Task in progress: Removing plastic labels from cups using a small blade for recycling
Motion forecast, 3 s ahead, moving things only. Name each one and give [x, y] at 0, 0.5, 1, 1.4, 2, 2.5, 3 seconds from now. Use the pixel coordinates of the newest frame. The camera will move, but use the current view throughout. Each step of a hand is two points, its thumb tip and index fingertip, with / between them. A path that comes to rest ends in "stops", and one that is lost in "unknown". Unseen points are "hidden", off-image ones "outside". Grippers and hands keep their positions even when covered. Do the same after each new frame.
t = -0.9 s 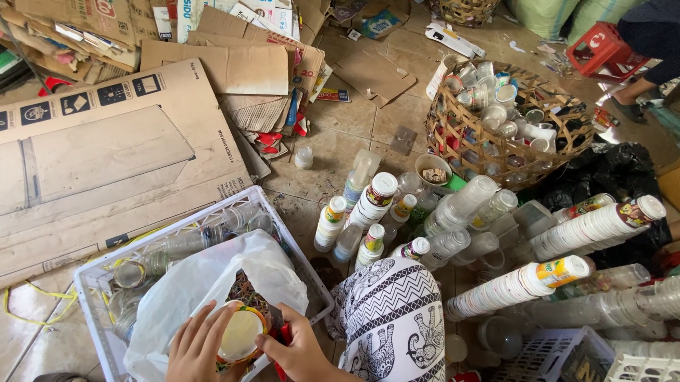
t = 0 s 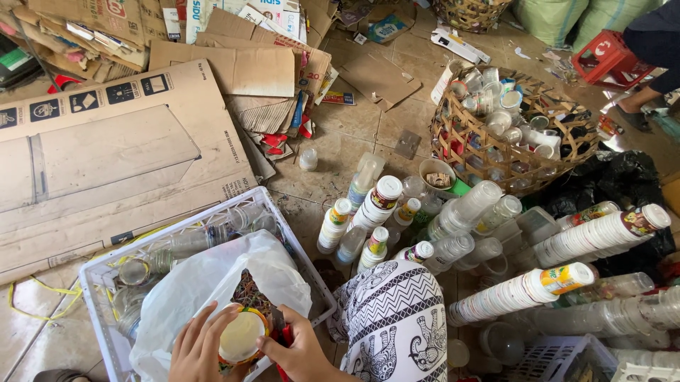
plastic cup with yellow-orange rim: [242, 337] [258, 357] [257, 354] [257, 356] [246, 347] [234, 336] [245, 337]
red-handled cutter blade: [286, 338] [290, 329] [290, 320] [285, 325] [296, 306] [289, 306] [350, 255]
left hand: [242, 363]/[235, 317] [246, 346]/[232, 311] [245, 345]/[239, 305] [248, 347]/[255, 312] [235, 345]/[238, 306] [223, 353]/[221, 304] [256, 358]/[228, 297]
right hand: [260, 342]/[259, 329] [261, 342]/[258, 328] [266, 332]/[267, 331] [267, 335]/[269, 328] [277, 311]/[278, 313] [270, 310]/[265, 310] [323, 250]/[358, 205]

